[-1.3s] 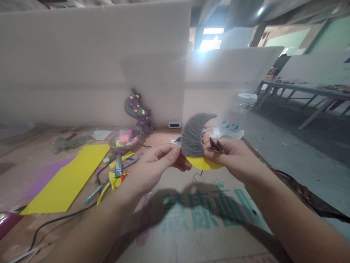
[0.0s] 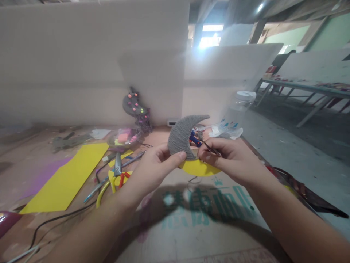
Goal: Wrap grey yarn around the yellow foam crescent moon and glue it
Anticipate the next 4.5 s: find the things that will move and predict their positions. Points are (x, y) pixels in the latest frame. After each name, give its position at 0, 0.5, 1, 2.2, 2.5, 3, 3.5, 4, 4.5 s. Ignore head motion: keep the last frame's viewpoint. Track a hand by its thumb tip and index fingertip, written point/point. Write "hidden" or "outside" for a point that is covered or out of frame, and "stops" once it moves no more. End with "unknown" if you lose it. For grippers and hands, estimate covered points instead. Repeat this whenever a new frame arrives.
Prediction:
yellow foam crescent moon wrapped in grey yarn: (179, 143) (171, 136) (174, 151) (170, 160) (166, 157) stops
blue hot glue gun: (195, 140) (195, 140) (195, 140) (198, 137) (209, 155) (202, 167) stops
left hand: (188, 153)/(191, 150) (179, 148)/(178, 145) (179, 162)/(178, 160) (179, 168)/(177, 167) (174, 164)/(173, 164) stops
right hand: (198, 153)/(205, 164) (210, 154)/(209, 155) (222, 126)/(214, 123) (197, 141)/(196, 141) (204, 160)/(203, 162) (197, 172)/(199, 172) stops

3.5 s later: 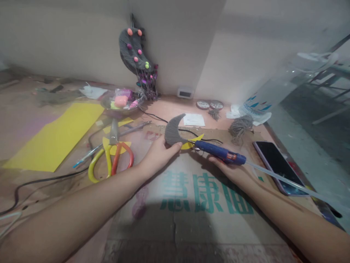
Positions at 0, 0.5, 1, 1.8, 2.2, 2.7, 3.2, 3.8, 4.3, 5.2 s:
blue hot glue gun: (220, 152) (219, 153) (219, 152) (219, 152) (219, 152) (218, 152) (226, 146) (207, 114) stops
right hand: (209, 156)/(211, 156) (208, 156)/(211, 156) (208, 157)/(210, 155) (208, 156)/(210, 156) (208, 155)/(213, 157) (208, 156)/(211, 156) (216, 149)/(216, 150) (203, 119)/(205, 120) (209, 120)/(212, 112) (205, 152)/(202, 151)

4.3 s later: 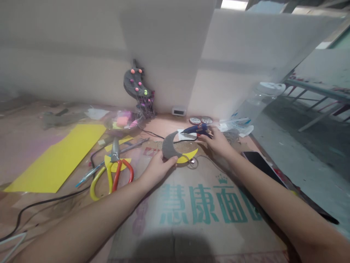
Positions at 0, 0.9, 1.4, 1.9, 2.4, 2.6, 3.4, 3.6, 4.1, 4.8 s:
yellow foam crescent moon wrapped in grey yarn: (169, 149) (171, 149) (175, 153) (178, 157) (176, 152) (179, 159) (179, 157) (181, 157) (181, 157) (182, 160)
left hand: (178, 157)/(176, 158) (180, 157)/(174, 151) (180, 159)/(178, 145) (182, 162)/(180, 147) (181, 159)/(178, 146) (181, 158)/(177, 146) (180, 156)/(176, 166) (181, 157)/(177, 164) (182, 158)/(180, 165) (184, 162)/(182, 167)
right hand: (200, 135)/(202, 128) (198, 164)/(196, 164) (202, 156)/(199, 158) (201, 155)/(200, 157) (197, 167)/(198, 168) (195, 172)/(198, 173) (195, 163)/(194, 163) (189, 169)/(189, 172) (188, 170)/(189, 175) (198, 158)/(195, 165)

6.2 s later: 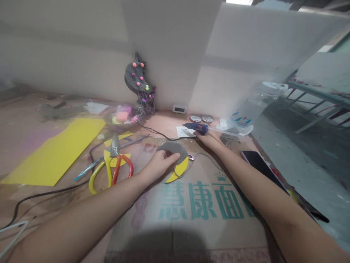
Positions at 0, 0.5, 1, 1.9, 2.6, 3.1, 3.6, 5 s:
yellow foam crescent moon wrapped in grey yarn: (180, 153) (177, 152) (174, 146) stops
blue hot glue gun: (199, 128) (206, 121) (205, 163) (203, 163) stops
left hand: (181, 154)/(182, 159) (178, 151)/(178, 159) (173, 146)/(172, 155) stops
right hand: (195, 132)/(197, 129) (199, 127)/(198, 125) (196, 171)/(196, 169) (196, 169)/(198, 170) (195, 171)/(196, 169) (194, 171)/(199, 172) stops

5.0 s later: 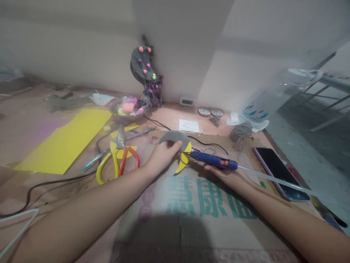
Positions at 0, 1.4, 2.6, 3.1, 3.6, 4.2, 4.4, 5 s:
blue hot glue gun: (213, 160) (216, 155) (219, 152) (222, 149) (213, 162) (211, 162) (212, 162) (227, 154)
left hand: (182, 141)/(180, 151) (182, 141)/(182, 147) (183, 142)/(183, 148) (182, 140)/(181, 148) (181, 141)/(181, 151) (181, 142)/(182, 147) (181, 141)/(183, 144) (181, 141)/(182, 149)
right hand: (203, 166)/(209, 167) (206, 160)/(209, 159) (209, 156)/(208, 152) (213, 152)/(213, 153) (203, 167)/(207, 167) (201, 168)/(207, 167) (201, 167)/(208, 168) (216, 157)/(215, 157)

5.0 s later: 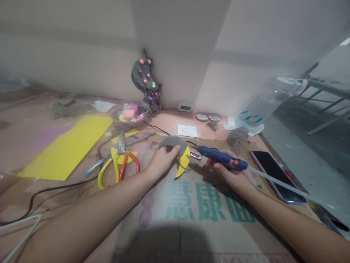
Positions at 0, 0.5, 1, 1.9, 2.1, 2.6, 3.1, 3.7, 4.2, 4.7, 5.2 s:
yellow foam crescent moon wrapped in grey yarn: (182, 146) (182, 147) (182, 147) (184, 149) (186, 151) (188, 154) (189, 158) stops
blue hot glue gun: (223, 158) (206, 125) (203, 126) stops
left hand: (180, 145)/(181, 153) (180, 146)/(181, 153) (180, 146)/(181, 153) (183, 149)/(182, 156) (184, 151)/(183, 155) (186, 155)/(187, 154) (188, 157)/(189, 157) (189, 160)/(192, 158) (191, 159)/(188, 163) (189, 155)/(181, 165) (190, 157)/(180, 165)
right hand: (213, 160)/(212, 161) (202, 129)/(203, 131) (204, 132)/(206, 124) (198, 163)/(196, 163) (198, 161)/(196, 161) (198, 160)/(196, 160) (198, 159)/(197, 160) (199, 160)/(197, 161) (199, 160)/(198, 163) (197, 163)/(196, 159) (195, 165)/(196, 166)

